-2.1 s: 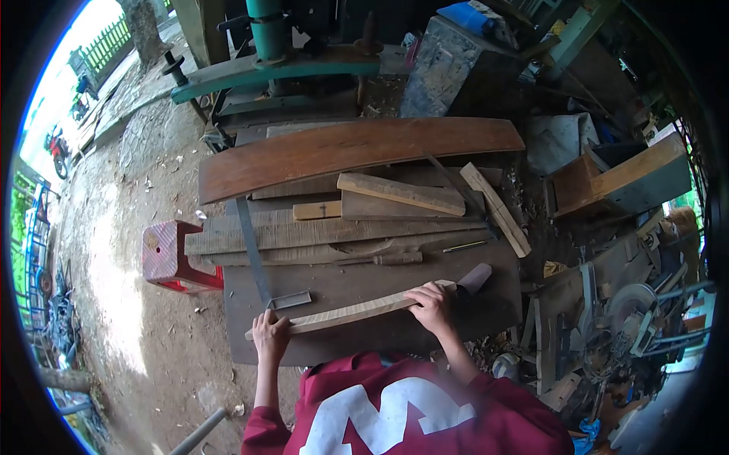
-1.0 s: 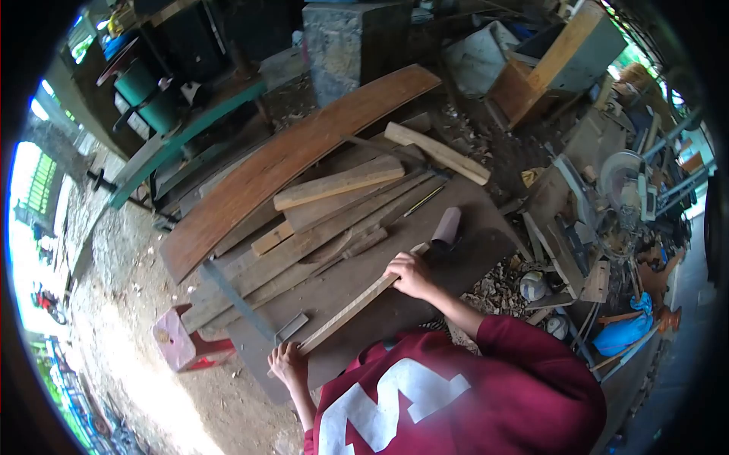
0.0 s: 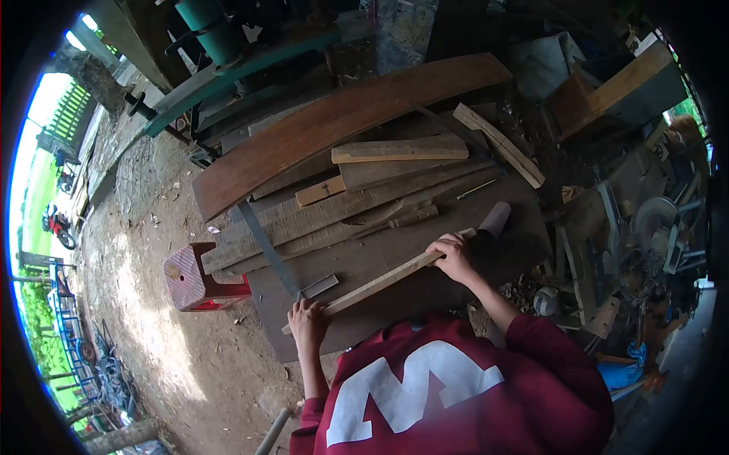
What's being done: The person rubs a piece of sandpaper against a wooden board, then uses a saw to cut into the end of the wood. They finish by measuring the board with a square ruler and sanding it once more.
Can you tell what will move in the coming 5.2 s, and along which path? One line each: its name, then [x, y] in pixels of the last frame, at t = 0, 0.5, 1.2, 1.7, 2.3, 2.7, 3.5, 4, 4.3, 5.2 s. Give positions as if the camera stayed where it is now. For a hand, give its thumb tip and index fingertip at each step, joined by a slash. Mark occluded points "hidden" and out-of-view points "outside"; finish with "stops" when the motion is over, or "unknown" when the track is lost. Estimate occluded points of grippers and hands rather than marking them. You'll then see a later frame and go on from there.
short curved wooden board: [380, 281] [367, 200] [316, 142] stops
metal square ruler: [280, 270] [280, 270] [280, 270] [280, 270] [280, 270] [280, 270] [290, 273] [328, 278] [314, 272] [341, 136]
left hand: [331, 322]/[322, 303] [217, 338]/[202, 333] [319, 318]/[303, 311] [327, 318]/[311, 310] [342, 315]/[323, 300] [346, 311]/[327, 296] [309, 291]/[297, 296] [344, 297]/[336, 296] [345, 292]/[332, 285] [337, 280]/[311, 263]
right hand: [435, 261]/[433, 254] [432, 166]/[418, 161] [373, 134]/[374, 121] [411, 159]/[409, 152] [473, 188]/[476, 181] [422, 211]/[421, 204] [429, 217]/[426, 214] [380, 267]/[375, 270] [369, 247]/[366, 252] [425, 171]/[422, 183]

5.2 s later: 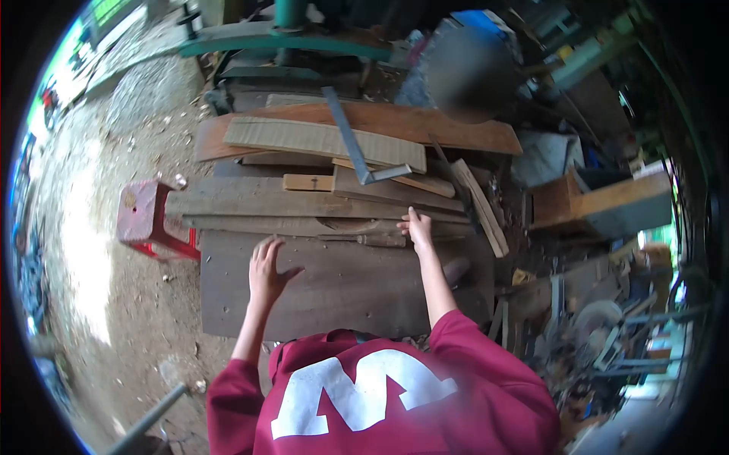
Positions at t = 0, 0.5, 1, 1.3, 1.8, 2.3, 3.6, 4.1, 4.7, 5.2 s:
long narrow wooden plank: [317, 205] [331, 207] [330, 222] [352, 246] [342, 273] [322, 305] [301, 314] [333, 283] [373, 275] [373, 277]
curled piece of sandpaper: [456, 271] [456, 271] [456, 271] [456, 271] [456, 271] [451, 291] [450, 285] [468, 274] [382, 273] [354, 291]
left hand: [294, 270]/[277, 243] [299, 220]/[292, 187] [297, 242]/[291, 212] [305, 281]/[298, 256] [255, 324]/[249, 302] [212, 326]/[194, 304] [141, 326]/[134, 341] [181, 305]/[178, 308] [263, 278]/[257, 274] [234, 290]/[231, 292]
right hand: [410, 204]/[402, 214] [426, 208]/[419, 208] [443, 179]/[440, 181] [464, 224]/[463, 226] [489, 225]/[495, 216] [461, 286]/[470, 284] [436, 282]/[442, 281] [465, 277]/[469, 273] [377, 293]/[376, 274] [353, 307]/[350, 293]

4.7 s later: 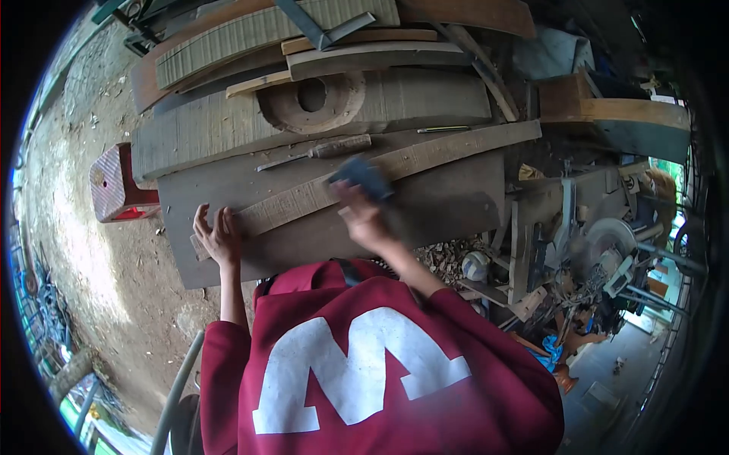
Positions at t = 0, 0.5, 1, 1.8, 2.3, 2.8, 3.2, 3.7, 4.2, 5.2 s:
long narrow wooden plank: [359, 179] [360, 181] [338, 178] [336, 179] [339, 214] stops
curled piece of sandpaper: [361, 181] [330, 209] [326, 219] [507, 161] [436, 199] [501, 191] [509, 195] [492, 193] [501, 192] [480, 185]
left hand: [225, 213]/[218, 209] [199, 235]/[198, 238] [155, 232]/[151, 232] [298, 210]/[280, 175] [278, 248]/[268, 217] [275, 240]/[264, 214] [273, 240]/[264, 213] [274, 240]/[263, 213] [273, 240]/[262, 213] [263, 236]/[237, 211]
right hand: [362, 204]/[356, 181] [334, 226]/[327, 209] [339, 221]/[328, 203] [485, 160]/[486, 159] [422, 206]/[421, 198] [468, 194]/[467, 185] [476, 194]/[474, 188] [464, 196]/[464, 189] [474, 198]/[473, 191] [454, 190]/[453, 185]

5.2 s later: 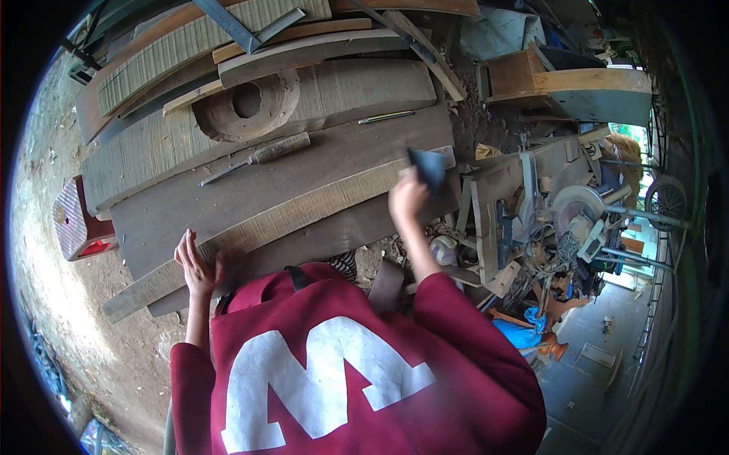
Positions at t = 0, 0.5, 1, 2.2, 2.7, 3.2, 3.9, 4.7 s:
curled piece of sandpaper: [426, 168] [347, 200] [349, 206] [501, 188] [286, 224] [225, 241] [133, 287] [206, 266]
left hand: [216, 252]/[185, 230] [217, 251]/[189, 229] [215, 249]/[189, 227] [216, 247]/[189, 226] [266, 256]/[249, 202] [224, 247]/[221, 222] [142, 287]/[125, 281] [221, 266]/[208, 248]
right hand: [404, 177]/[402, 172] [353, 206]/[350, 196] [361, 205]/[357, 198] [490, 189]/[491, 190] [311, 217]/[289, 218] [316, 217]/[302, 217] [438, 151]/[443, 144] [450, 129]/[455, 118]

